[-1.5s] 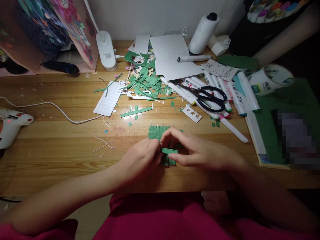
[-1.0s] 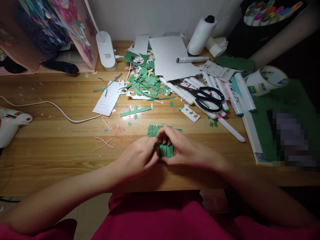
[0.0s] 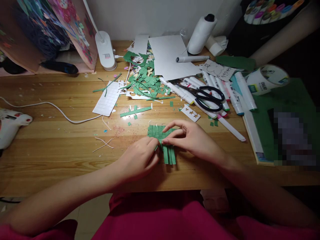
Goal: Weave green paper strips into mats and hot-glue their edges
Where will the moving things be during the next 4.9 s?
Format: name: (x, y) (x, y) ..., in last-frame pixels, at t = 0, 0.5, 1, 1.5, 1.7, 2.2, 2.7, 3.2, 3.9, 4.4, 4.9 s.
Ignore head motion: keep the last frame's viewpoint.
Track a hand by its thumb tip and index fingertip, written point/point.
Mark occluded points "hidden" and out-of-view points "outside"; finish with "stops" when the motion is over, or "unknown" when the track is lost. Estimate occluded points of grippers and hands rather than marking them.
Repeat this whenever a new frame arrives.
green paper strip: (162, 142) hidden hidden hidden hidden (165, 149) (166, 148) (168, 147) (169, 145) (169, 148) (171, 149)
left hand: (156, 152)/(157, 155) (157, 151)/(157, 154) (158, 149)/(158, 153) (158, 149)/(158, 150) (158, 151)/(159, 151) (159, 152)/(157, 155) (160, 152)/(158, 154) (164, 149)/(161, 150) (164, 148)/(160, 151) (167, 154)/(160, 152) (166, 149)/(159, 151)
right hand: (164, 141)/(165, 133) (167, 146)/(158, 140) (162, 140)/(162, 142) (164, 145)/(167, 150) (166, 153)/(168, 155) (167, 149)/(168, 149) (168, 149)/(173, 148) (172, 154)/(169, 148) (171, 148)/(170, 145) (165, 142)/(172, 142) (167, 143)/(172, 145)

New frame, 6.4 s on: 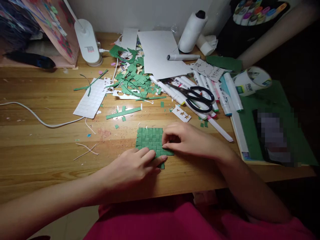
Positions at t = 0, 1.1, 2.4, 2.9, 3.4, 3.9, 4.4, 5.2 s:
left hand: (159, 169)/(165, 158) (158, 185)/(162, 168) (160, 189)/(160, 171) (153, 191)/(155, 173) (140, 190)/(147, 172) (141, 187)/(148, 169) (133, 187)/(142, 171) (119, 117)/(116, 115)
right hand: (168, 144)/(167, 148) (165, 153)/(166, 152) (148, 154)/(148, 152) (146, 157)/(136, 151) (146, 157)/(138, 153) (148, 157)/(141, 154) (252, 125)/(280, 119) (163, 123)/(157, 117)

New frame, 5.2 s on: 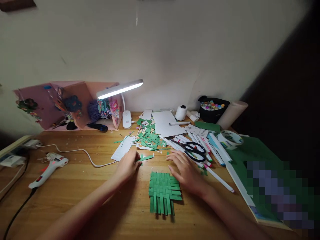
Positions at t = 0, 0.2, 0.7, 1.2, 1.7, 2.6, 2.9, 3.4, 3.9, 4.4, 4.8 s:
green paper strip: (144, 159) (142, 159) (159, 191) (164, 198) (165, 198) (165, 200) (165, 201) (165, 202) (164, 198) stops
left hand: (141, 162)/(139, 160) (139, 161)/(136, 161) (161, 194)/(156, 195) (152, 205)/(156, 197) (154, 204)/(157, 194) (154, 198)/(155, 191) (153, 203)/(154, 195) (150, 205)/(153, 203) (152, 198)/(153, 201) (151, 188)/(153, 193) (151, 189)/(153, 193)
right hand: (171, 167)/(166, 162) (170, 170)/(165, 168) (161, 192)/(155, 178) (165, 198)/(162, 197) (167, 201)/(163, 203) (168, 204)/(164, 204) (167, 203)/(164, 204) (167, 204)/(164, 205) (163, 204)/(161, 200) (160, 205)/(160, 206) (159, 202)/(158, 205)

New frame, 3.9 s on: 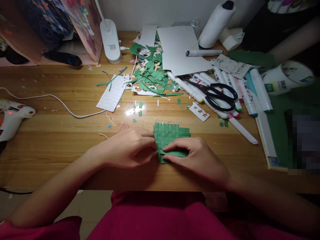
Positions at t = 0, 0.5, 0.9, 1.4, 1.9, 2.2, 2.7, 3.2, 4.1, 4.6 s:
left hand: (154, 153)/(154, 155) (151, 141)/(154, 145) (151, 143)/(154, 146) (158, 148)/(153, 145) (160, 150)/(154, 146) (160, 150)/(154, 145) (156, 142)/(155, 146) (152, 143)/(155, 147) (159, 151)/(159, 151) (156, 150)/(160, 152)
right hand: (166, 156)/(164, 153) (163, 158)/(163, 159) (161, 156)/(161, 157) (175, 143)/(176, 146) (173, 148)/(176, 147) (173, 148)/(173, 149) (172, 158)/(173, 153) (168, 154)/(169, 153) (168, 151)/(170, 152) (172, 155)/(173, 151)

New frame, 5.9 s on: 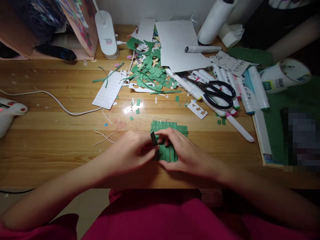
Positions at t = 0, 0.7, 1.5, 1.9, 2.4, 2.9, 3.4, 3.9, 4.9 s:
green paper strip: (162, 147) (165, 149) (167, 151) (167, 150) (167, 151) (168, 152) (168, 153) (167, 153) (168, 149)
left hand: (154, 149)/(157, 153) (155, 149)/(153, 154) (156, 152)/(158, 152) (157, 150)/(157, 148) (160, 152)/(163, 151) (162, 154)/(162, 151) (150, 148)/(159, 149) (149, 146)/(158, 149) (147, 148)/(154, 148)
right hand: (162, 160)/(155, 138) (163, 144)/(165, 146) (169, 159)/(165, 156) (168, 152)/(166, 153) (169, 150)/(172, 146) (168, 155)/(174, 151) (167, 160)/(169, 152) (167, 155)/(168, 152) (169, 152)/(169, 148)

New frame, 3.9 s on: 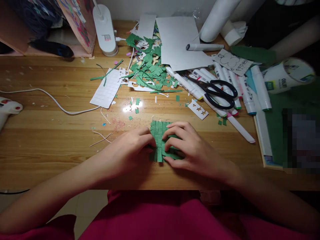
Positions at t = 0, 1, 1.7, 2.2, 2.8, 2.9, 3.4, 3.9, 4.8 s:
green paper strip: (167, 154) (168, 150) (168, 151) (168, 151) (168, 149) (168, 149) (168, 148) (170, 152) (171, 152)
left hand: (149, 147)/(158, 150) (147, 149)/(154, 149) (146, 150)/(153, 145) (149, 153)/(161, 155) (167, 154)/(162, 153) (165, 151)/(160, 153) (162, 150)/(162, 152) (167, 156)/(165, 154) (164, 152)/(163, 150)
right hand: (167, 156)/(167, 153) (169, 153)/(169, 148) (170, 153)/(173, 152) (169, 152)/(171, 150) (172, 155)/(172, 158) (171, 161)/(171, 154) (171, 149)/(172, 151) (174, 139)/(172, 137) (173, 147)/(170, 150)

